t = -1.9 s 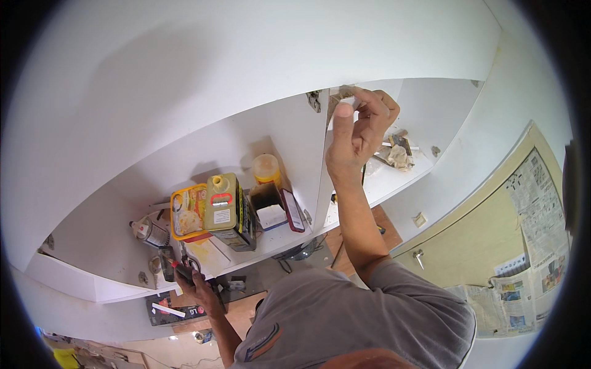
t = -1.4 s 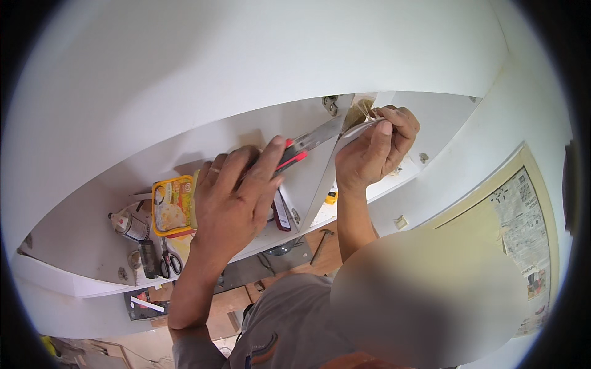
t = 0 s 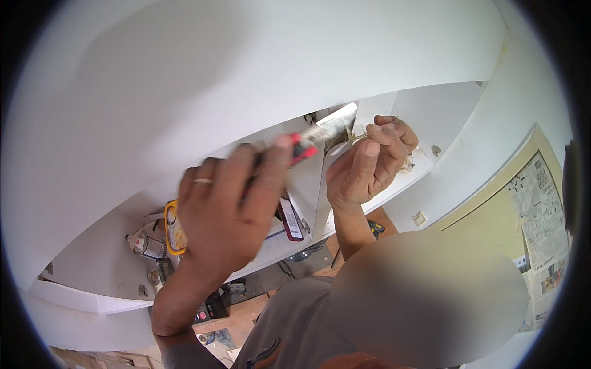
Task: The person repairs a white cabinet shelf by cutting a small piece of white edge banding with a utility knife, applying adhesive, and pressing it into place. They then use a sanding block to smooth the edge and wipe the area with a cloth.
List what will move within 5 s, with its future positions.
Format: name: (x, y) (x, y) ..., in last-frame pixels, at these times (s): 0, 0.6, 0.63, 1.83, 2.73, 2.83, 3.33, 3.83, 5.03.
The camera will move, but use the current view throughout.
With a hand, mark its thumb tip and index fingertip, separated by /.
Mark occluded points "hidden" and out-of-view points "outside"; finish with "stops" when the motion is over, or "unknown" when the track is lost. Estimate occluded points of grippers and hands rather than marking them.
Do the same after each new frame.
red and black utility knife: (305, 145) (309, 141) (309, 138) (308, 138) (309, 139) (314, 135) (315, 134) (328, 129) (330, 130)
left hand: (259, 180)/(269, 139) (290, 177)/(296, 125) (289, 174)/(298, 123) (282, 172)/(290, 122) (283, 180)/(300, 123) (281, 175)/(298, 117) (286, 174)/(304, 113) (294, 171)/(316, 108) (296, 175)/(317, 115)

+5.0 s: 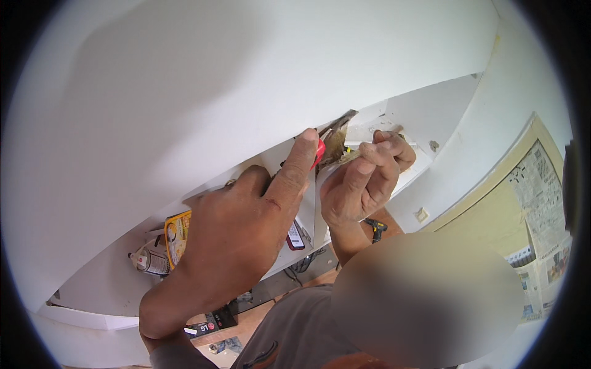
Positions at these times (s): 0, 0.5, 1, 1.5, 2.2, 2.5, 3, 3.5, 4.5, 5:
red and black utility knife: (319, 148) (313, 152) (245, 225) (211, 228) (269, 142) (269, 145) (270, 143) (274, 141) (238, 293) (189, 286)
white edge banding strip: (331, 171) (330, 167) (326, 164) (319, 141) (304, 144) (299, 142) (307, 142) (314, 134) (326, 206) (315, 221)
left hand: (287, 197)/(304, 133) (289, 194)/(302, 134) (236, 253)/(230, 204) (224, 247)/(204, 214) (305, 120)/(287, 126) (298, 116)/(285, 126) (301, 120)/(286, 118) (302, 115)/(288, 127) (247, 289)/(236, 289) (201, 288)/(188, 286)
right hand: (361, 163)/(358, 144) (357, 159)/(355, 139) (345, 147)/(349, 129) (338, 122)/(348, 119) (333, 109)/(327, 107) (329, 105)/(323, 112) (329, 105)/(326, 109) (348, 98)/(335, 109) (314, 97)/(346, 84) (325, 96)/(365, 79)

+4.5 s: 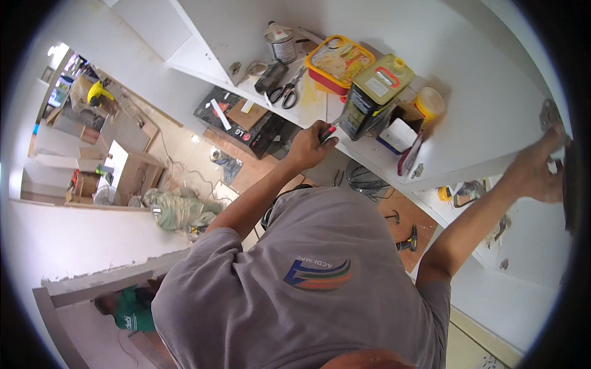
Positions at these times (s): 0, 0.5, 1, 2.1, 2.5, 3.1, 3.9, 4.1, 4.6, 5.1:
red and black utility knife: (328, 133) (289, 87) (303, 73) (306, 93) stops
white edge banding strip: (485, 171) (474, 168) (481, 168) (516, 161) stops
left hand: (335, 140)/(325, 130) (293, 100)/(284, 89) (310, 86)/(306, 73) (317, 150)/(318, 148) (329, 161)/(337, 158) (318, 173)/(321, 167) (292, 170)/(293, 163) (282, 169)/(284, 162) (268, 177)/(268, 173) (266, 179)/(265, 177)

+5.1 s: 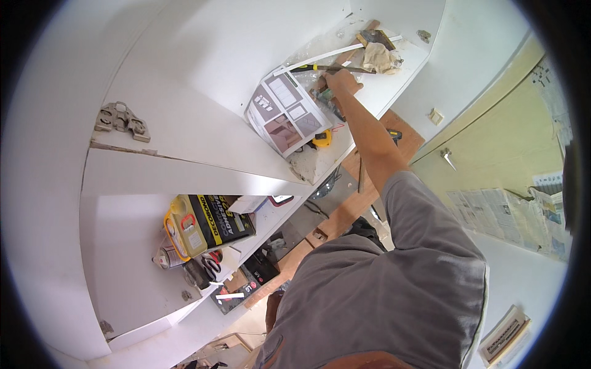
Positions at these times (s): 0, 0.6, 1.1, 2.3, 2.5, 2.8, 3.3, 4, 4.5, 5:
contact adhesive can: (209, 224) (209, 224) (209, 224) (207, 207) (200, 208) (201, 235) (255, 250) (266, 247) (267, 248) (270, 244)
flat gray spreader piece: (331, 77) (368, 117) (264, 247) (215, 249) (208, 249) (198, 269) (223, 254) (254, 239) (259, 241) (261, 242)
left hand: (287, 291)/(287, 289) (291, 263)/(289, 263) (272, 255)/(267, 244) (211, 257)/(216, 255) (204, 257)/(210, 254) (193, 280)/(194, 277) (216, 260)/(217, 255) (245, 242)/(246, 236) (252, 243)/(253, 237) (254, 244)/(255, 238)
right hand: (325, 74)/(338, 78) (361, 121)/(353, 114) (260, 234)/(263, 231) (228, 240)/(224, 205) (217, 242)/(215, 201) (219, 252)/(201, 204) (279, 248)/(227, 211) (294, 246)/(234, 215) (294, 247)/(236, 218) (297, 243)/(238, 216)

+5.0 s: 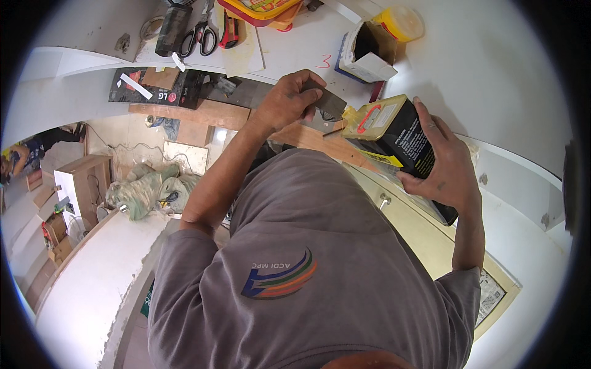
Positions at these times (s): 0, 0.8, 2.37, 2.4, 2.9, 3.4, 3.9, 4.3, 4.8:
flat gray spreader piece: (328, 101) (331, 104) (334, 109) (334, 109) (336, 109) (338, 110) stops
left hand: (322, 94)/(324, 90) (324, 97)/(326, 92) (329, 102)/(331, 98) (329, 102)/(331, 98) (330, 102)/(332, 97) (331, 102)/(332, 100) (334, 103)/(335, 100) stops

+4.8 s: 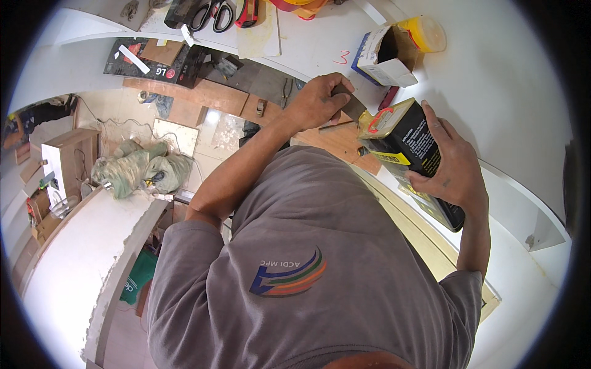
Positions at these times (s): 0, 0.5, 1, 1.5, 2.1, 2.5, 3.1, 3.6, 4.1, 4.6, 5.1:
white edge banding strip: (526, 192) (526, 192) (526, 192) (526, 192) (526, 192) (526, 192) (526, 192) (526, 192) (546, 176) (542, 184) (540, 174)
contact adhesive can: (410, 154) (407, 149) (397, 134) (395, 112) (428, 80) (404, 26) (413, 50) stops
flat gray spreader piece: (352, 107) (345, 99) (321, 72) (289, 43) outside outside (76, 131) (506, 99) hidden hidden hidden
left hand: (349, 99)/(349, 96) (339, 92)/(342, 87) (313, 59)/(317, 55) (275, 28)/(280, 25) (189, 4)/outside (105, 4)/outside (79, 140)/(79, 128) (528, 73)/(515, 49) unknown
right hand: (416, 175)/(426, 102) (416, 173)/(427, 101) (400, 166)/(430, 104) (368, 146)/(410, 92) (380, 97)/(441, 84) (347, 53)/(411, 53) (330, 73)/(388, 59) (539, 201)/(551, 220) unknown

